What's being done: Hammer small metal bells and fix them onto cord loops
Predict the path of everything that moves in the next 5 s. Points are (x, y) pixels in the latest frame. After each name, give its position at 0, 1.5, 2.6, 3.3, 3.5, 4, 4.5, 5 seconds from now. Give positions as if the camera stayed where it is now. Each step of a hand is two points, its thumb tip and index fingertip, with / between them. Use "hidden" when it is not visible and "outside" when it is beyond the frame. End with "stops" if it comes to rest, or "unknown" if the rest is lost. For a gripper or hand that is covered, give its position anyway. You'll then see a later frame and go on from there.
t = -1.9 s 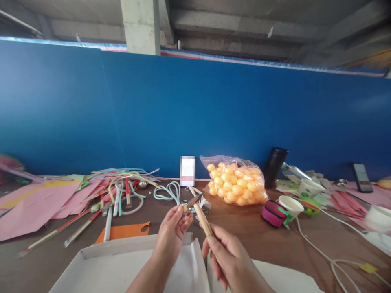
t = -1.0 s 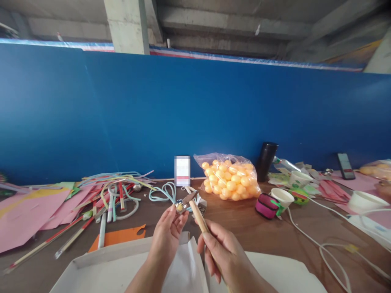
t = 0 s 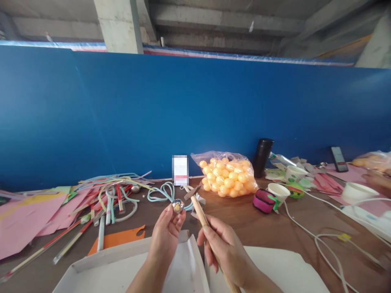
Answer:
small wooden-handled hammer: (202, 218) (198, 223) (196, 225) (197, 223) (196, 224) (200, 222) (197, 224) (196, 224)
right hand: (205, 224)/(196, 223) (201, 228)/(193, 233) (199, 232)/(192, 237) (200, 229)/(193, 236) (200, 230)/(192, 235) (202, 227)/(193, 224) (198, 230)/(191, 230) (198, 232)/(190, 232)

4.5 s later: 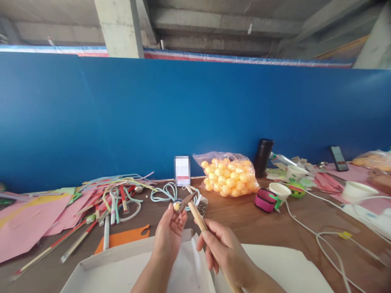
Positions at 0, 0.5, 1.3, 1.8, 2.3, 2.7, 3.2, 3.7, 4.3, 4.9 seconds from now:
right hand: (202, 228)/(195, 228) (202, 229)/(193, 230) (202, 228)/(194, 234) (205, 228)/(196, 226) (205, 229)/(197, 232) (202, 229)/(197, 238) (203, 227)/(197, 233) (203, 229)/(196, 233) (202, 229)/(195, 231) (201, 230)/(195, 238)

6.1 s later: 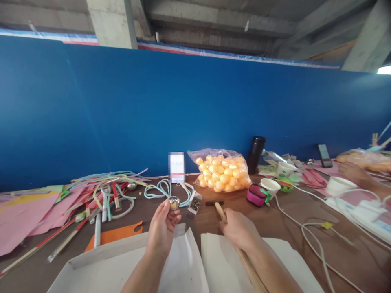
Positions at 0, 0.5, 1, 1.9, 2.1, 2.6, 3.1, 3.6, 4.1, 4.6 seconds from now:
small wooden-handled hammer: (225, 221) (211, 205) stops
small metal bell with wooden core: (174, 203) (175, 203) (177, 206) (180, 205) (180, 205) (179, 205) (178, 204) (178, 206) (180, 207) (182, 208)
left hand: (170, 203)/(171, 201) (171, 203)/(172, 200) (173, 203)/(174, 199) (175, 204)/(177, 199) (176, 203)/(177, 199) (176, 202)/(176, 199) (173, 202)/(177, 199) (174, 203)/(179, 200) stops
right hand: (225, 221)/(225, 221) (216, 207)/(213, 202) (195, 204)/(195, 203) (196, 203)/(195, 204) (195, 205)/(194, 206) (197, 195)/(197, 200) (190, 202)/(190, 206) (190, 202)/(190, 206) (187, 205)/(186, 207) (187, 208)/(186, 207)

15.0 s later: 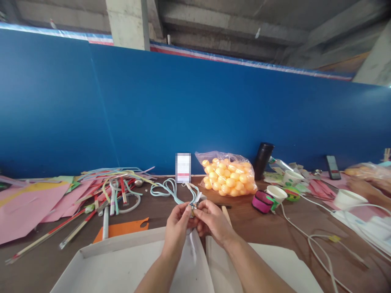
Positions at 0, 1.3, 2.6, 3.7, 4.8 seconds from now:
small wooden-handled hammer: (226, 215) (215, 209) (209, 215) (207, 219) (206, 221)
small metal bell with wooden core: (192, 211) (187, 203) (184, 202) (183, 202) (180, 201)
left hand: (190, 206)/(192, 204) (183, 203)/(185, 200) (182, 202)/(181, 197) (181, 202)/(180, 197) (177, 201)/(179, 197)
right hand: (194, 208)/(197, 211) (219, 218)/(214, 200) (216, 231)/(208, 206) (215, 233)/(206, 208) (214, 236)/(205, 210)

